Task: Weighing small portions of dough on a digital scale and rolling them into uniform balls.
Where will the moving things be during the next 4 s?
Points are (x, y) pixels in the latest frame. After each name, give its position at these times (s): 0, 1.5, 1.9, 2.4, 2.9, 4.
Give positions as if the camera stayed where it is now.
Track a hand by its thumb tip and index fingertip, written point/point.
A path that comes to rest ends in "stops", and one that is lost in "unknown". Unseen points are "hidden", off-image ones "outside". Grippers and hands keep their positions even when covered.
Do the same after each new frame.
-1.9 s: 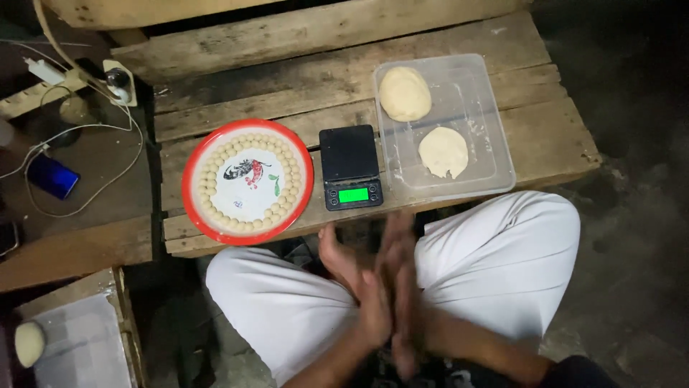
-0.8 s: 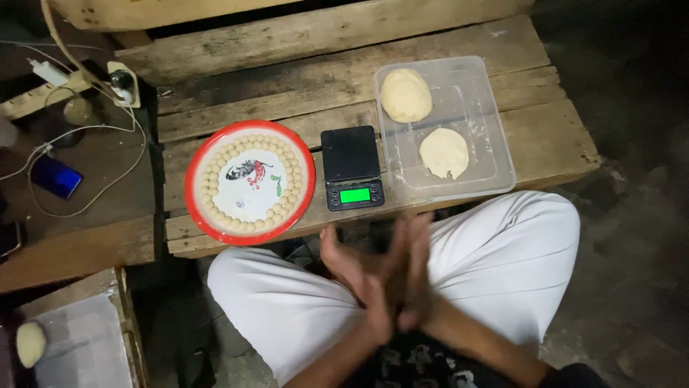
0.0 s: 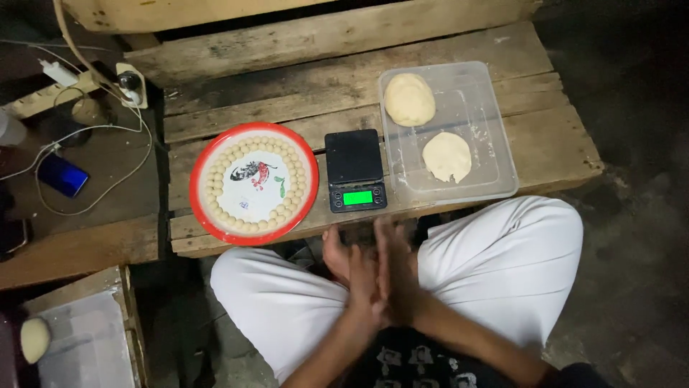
small dough ball: (382, 303) hidden (266, 217) hidden hidden hidden
left hand: (357, 245)/(361, 234) (267, 228)/(262, 208) (331, 243)/(332, 226) (428, 234)/(428, 200) (422, 233)/(429, 200) (429, 238)/(427, 200)
right hand: (379, 309)/(381, 241) (397, 228)/(416, 200) (433, 217)/(435, 200) (461, 198)/(459, 182) (461, 173)/(460, 168) (459, 174)/(457, 164)

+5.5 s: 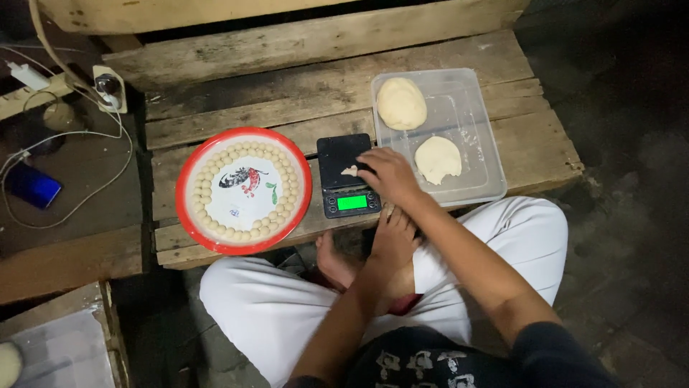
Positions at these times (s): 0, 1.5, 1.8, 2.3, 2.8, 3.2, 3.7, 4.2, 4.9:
left hand: (420, 238)/(417, 211) (419, 243)/(421, 206) (419, 243)/(422, 208) (419, 236)/(419, 214) (417, 241)/(420, 209) (425, 243)/(426, 229) (351, 188)/(361, 178) (349, 170)/(350, 167) (398, 245)/(401, 246)
right hand: (359, 172)/(359, 161) (437, 193)/(436, 190) (436, 201)/(436, 196) (367, 169)/(360, 152) (405, 160)/(404, 152) (459, 196)/(460, 188) (444, 197)/(445, 191) (447, 195)/(447, 190) (406, 247)/(405, 236)

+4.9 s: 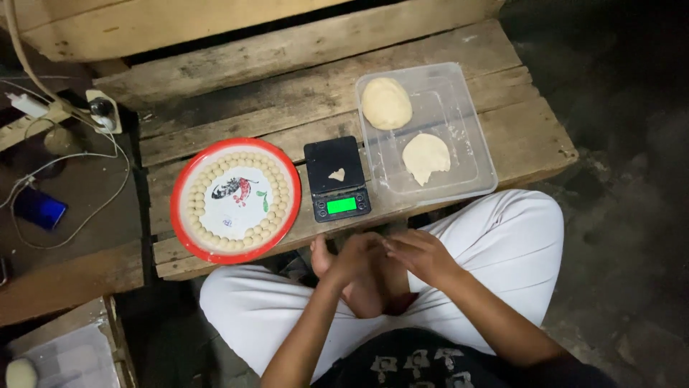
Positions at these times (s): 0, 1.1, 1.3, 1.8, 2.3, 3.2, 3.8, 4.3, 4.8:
black digital scale: (336, 179) (336, 179) (336, 179) (334, 181) (330, 186) (321, 185) (328, 188) (333, 184) (339, 185)
left hand: (384, 247)/(388, 248) (375, 250)/(366, 256) (364, 247)/(347, 258) (331, 228)/(330, 231) (325, 232)/(325, 233) (316, 229)/(317, 228) (320, 228)/(320, 227) (324, 219)/(323, 220) (322, 228)/(320, 227)
right hand: (387, 250)/(386, 238) (344, 183)/(343, 183) (347, 177)/(345, 175) (366, 201)/(369, 191) (365, 195)/(358, 192) (352, 198)/(349, 194) (342, 187)/(339, 183) (360, 207)/(363, 195) (367, 227)/(368, 212)

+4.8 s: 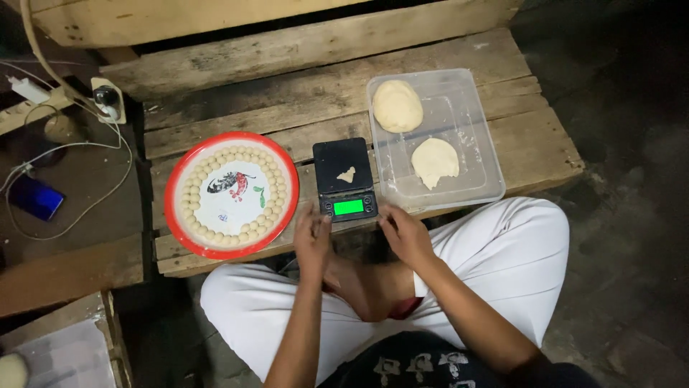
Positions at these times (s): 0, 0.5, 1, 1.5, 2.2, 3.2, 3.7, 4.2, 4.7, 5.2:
small dough portion: (347, 175) (347, 175) (347, 175) (347, 175) (347, 175) (362, 172) hidden hidden hidden hidden
left hand: (332, 221)/(330, 220) (371, 244)/(381, 244) (373, 249)/(377, 240) (374, 249)/(376, 239) (374, 250)/(375, 240) (357, 175)/(357, 155) (373, 187)/(373, 186) (417, 246)/(419, 218) (436, 277)/(361, 240) (421, 270)/(390, 249)
right hand: (379, 223)/(380, 207) (383, 247)/(379, 243) (439, 177)/(441, 178) (432, 181)/(432, 177) (408, 193)/(405, 187) (411, 204)/(407, 195) (412, 205)/(419, 190) (422, 290)/(413, 237) (448, 281)/(470, 224) (459, 345)/(433, 269)

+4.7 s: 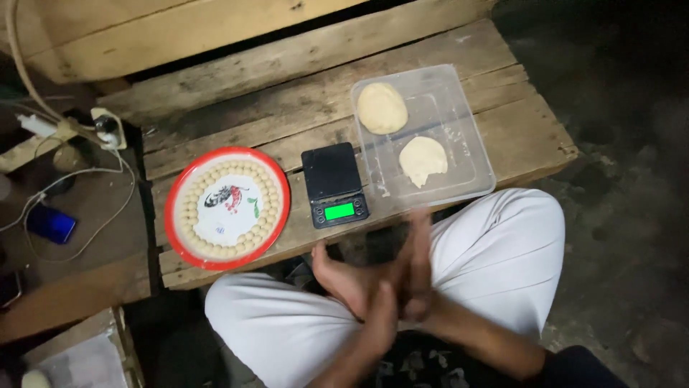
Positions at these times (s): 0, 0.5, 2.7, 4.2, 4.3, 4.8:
left hand: (392, 282)/(322, 252) (392, 275)/(362, 256) (372, 318)/(388, 265) (225, 250)/(220, 241) (231, 248)/(227, 246) (232, 256)/(231, 236)
right hand: (404, 285)/(421, 227) (408, 349)/(386, 274) (427, 254)/(426, 272) (412, 234)/(405, 201) (417, 234)/(408, 200) (432, 232)/(421, 202)

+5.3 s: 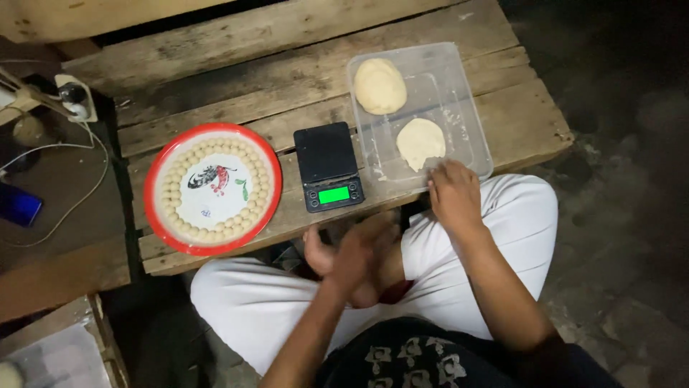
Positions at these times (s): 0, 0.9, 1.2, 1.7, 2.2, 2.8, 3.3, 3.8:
small dough portion: hidden hidden hidden hidden hidden hidden (376, 172) (337, 171)
left hand: (352, 222)/(380, 209) (404, 227)/(399, 225) (408, 227)/(402, 225) (408, 230)/(402, 227) (406, 228)/(402, 224) (403, 226)/(404, 219) (403, 230)/(407, 217) (404, 230)/(409, 213)
right hand: (425, 183)/(429, 173) (403, 170)/(405, 172) (418, 167)/(420, 166) (418, 168)/(420, 163) (419, 170)/(419, 169) (418, 175)/(415, 170) (381, 171)/(374, 164) (342, 160)/(336, 152)

